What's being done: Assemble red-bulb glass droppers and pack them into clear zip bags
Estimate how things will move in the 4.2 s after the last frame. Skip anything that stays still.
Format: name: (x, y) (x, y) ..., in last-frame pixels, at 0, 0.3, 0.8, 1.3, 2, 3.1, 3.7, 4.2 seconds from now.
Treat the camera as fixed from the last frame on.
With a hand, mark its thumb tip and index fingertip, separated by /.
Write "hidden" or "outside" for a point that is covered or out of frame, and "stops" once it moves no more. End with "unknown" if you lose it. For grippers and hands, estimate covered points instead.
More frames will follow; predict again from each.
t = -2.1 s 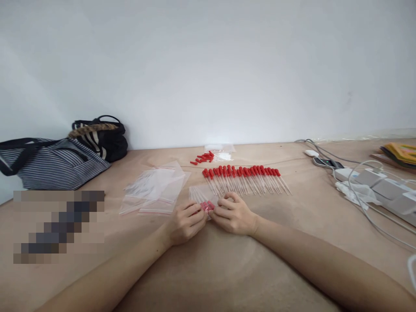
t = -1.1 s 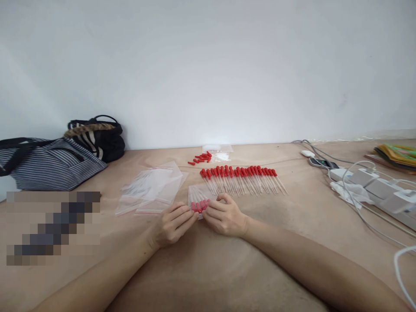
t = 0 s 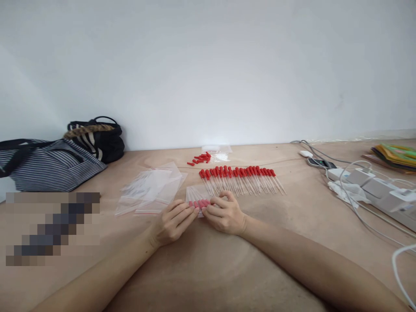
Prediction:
clear zip bag of red-bulb droppers: (198, 199) (197, 199) (195, 195) (181, 174) (180, 180) stops
clear zip bag: hidden hidden hidden hidden (151, 185) (202, 218) stops
left hand: (191, 216)/(199, 215) (186, 212)/(192, 214) (178, 202)/(187, 201) (176, 157)/(175, 157) (161, 182)/(156, 186) (221, 235)/(213, 201) (219, 238)/(217, 202) (219, 239)/(215, 197)
right hand: (205, 211)/(206, 215) (217, 204)/(214, 207) (215, 205)/(210, 205) (218, 203)/(212, 199) (217, 205)/(210, 202) (227, 214)/(226, 214) (222, 223)/(217, 223) (217, 223)/(206, 212)

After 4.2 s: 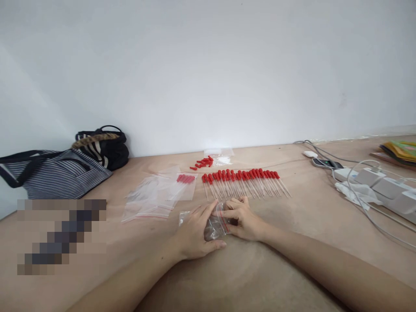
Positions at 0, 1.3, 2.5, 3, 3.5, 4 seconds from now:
red-bulb glass dropper: hidden (240, 174) (209, 233) (210, 230) stops
red-bulb glass dropper: hidden hidden hidden (249, 183) (246, 176) (241, 206)
left hand: (224, 245)/(219, 201) (221, 242)/(219, 206) (226, 242)/(224, 207) (219, 236)/(222, 210) (216, 252)/(218, 218) (217, 252)/(218, 217)
right hand: (222, 228)/(211, 217) (234, 176)/(236, 166) (222, 231)/(221, 231) (243, 183)/(245, 184) (242, 175)/(244, 179) (239, 201)/(244, 200)

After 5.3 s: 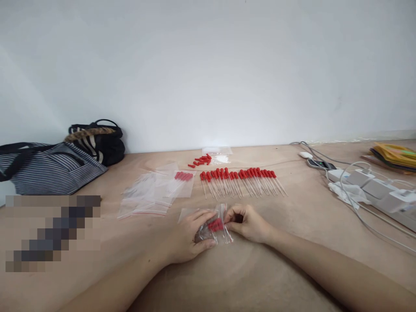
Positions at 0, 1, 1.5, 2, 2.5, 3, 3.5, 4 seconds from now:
red-bulb glass dropper: hidden (249, 179) (251, 200) (239, 216) (219, 223) (215, 228) hidden hidden
right hand: (224, 227)/(227, 226) (242, 180)/(245, 180) (249, 197)/(252, 196) (239, 221)/(240, 217) (234, 223)/(235, 223) (229, 230)/(224, 230) (229, 205)/(234, 204) (237, 187)/(237, 183)

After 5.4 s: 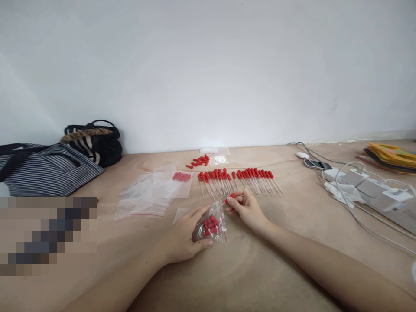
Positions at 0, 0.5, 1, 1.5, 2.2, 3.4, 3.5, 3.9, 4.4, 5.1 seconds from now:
clear zip bag: (201, 224) (201, 224) (199, 223) (199, 224) (199, 224) (197, 223) (196, 222) (199, 229) (220, 226) (218, 221)
red-bulb glass dropper: (223, 205) (208, 217) hidden hidden hidden hidden hidden hidden hidden hidden
red-bulb glass dropper: hidden hidden (236, 182) (235, 191) (233, 209) (206, 232) hidden hidden hidden hidden
left hand: (210, 242)/(211, 207) (209, 243)/(212, 209) (210, 243)/(212, 209) (210, 243)/(208, 208) (211, 242)/(209, 208) (211, 242)/(210, 210) (211, 242)/(210, 210) (211, 257)/(217, 215) (228, 268)/(223, 243) (219, 239)/(218, 247)
right hand: (228, 198)/(234, 197) (216, 215)/(214, 213) (234, 180)/(235, 180) unknown

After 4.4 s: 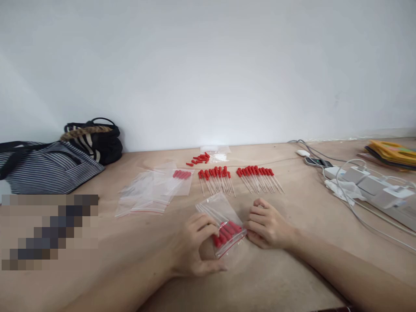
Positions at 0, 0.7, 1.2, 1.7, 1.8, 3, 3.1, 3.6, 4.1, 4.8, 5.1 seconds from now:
clear zip bag: (220, 223) (217, 218) (216, 216) (215, 216) (216, 217) (214, 209) (215, 208) (215, 208) (212, 207) stops
left hand: (228, 264)/(223, 240) (219, 235)/(218, 243) (219, 232)/(222, 238) (219, 241)/(221, 239) (219, 252)/(220, 242) (204, 227)/(211, 227) (204, 226)/(210, 226) (205, 226)/(212, 226) (212, 224)/(217, 226) (211, 226)/(213, 227) (204, 227)/(212, 223)
right hand: (247, 228)/(249, 233) (238, 234)/(237, 237) (238, 236)/(231, 229) (238, 229)/(235, 233) (241, 228)/(242, 234) (236, 219)/(234, 221) (236, 218)/(234, 219) (233, 218)/(229, 219) (222, 219)/(223, 222) (231, 221)/(229, 225) (235, 217)/(234, 219)

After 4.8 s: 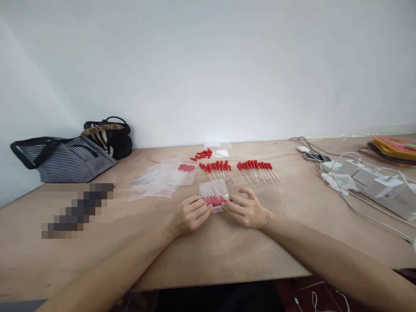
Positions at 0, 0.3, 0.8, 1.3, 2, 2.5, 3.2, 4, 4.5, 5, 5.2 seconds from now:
clear zip bag: (213, 195) (213, 194) (213, 196) (191, 176) (185, 171) stops
clear zip bag: hidden hidden hidden hidden (155, 179) (156, 177) (180, 164) (204, 205) stops
left hand: (211, 209)/(213, 211) (205, 209)/(212, 207) (205, 214)/(211, 210) (185, 180)/(186, 173) (162, 175)/(156, 173) (151, 174)/(150, 175) (168, 151)/(168, 152) (222, 222)/(221, 193) unknown
right hand: (229, 206)/(228, 210) (233, 203)/(233, 206) (234, 200)/(232, 204) (232, 194)/(228, 187) (227, 205)/(222, 197) (228, 204)/(223, 197) (228, 202)/(224, 192) (234, 205)/(228, 206) (230, 209)/(227, 208) (220, 209)/(218, 206) (217, 210)/(218, 207)

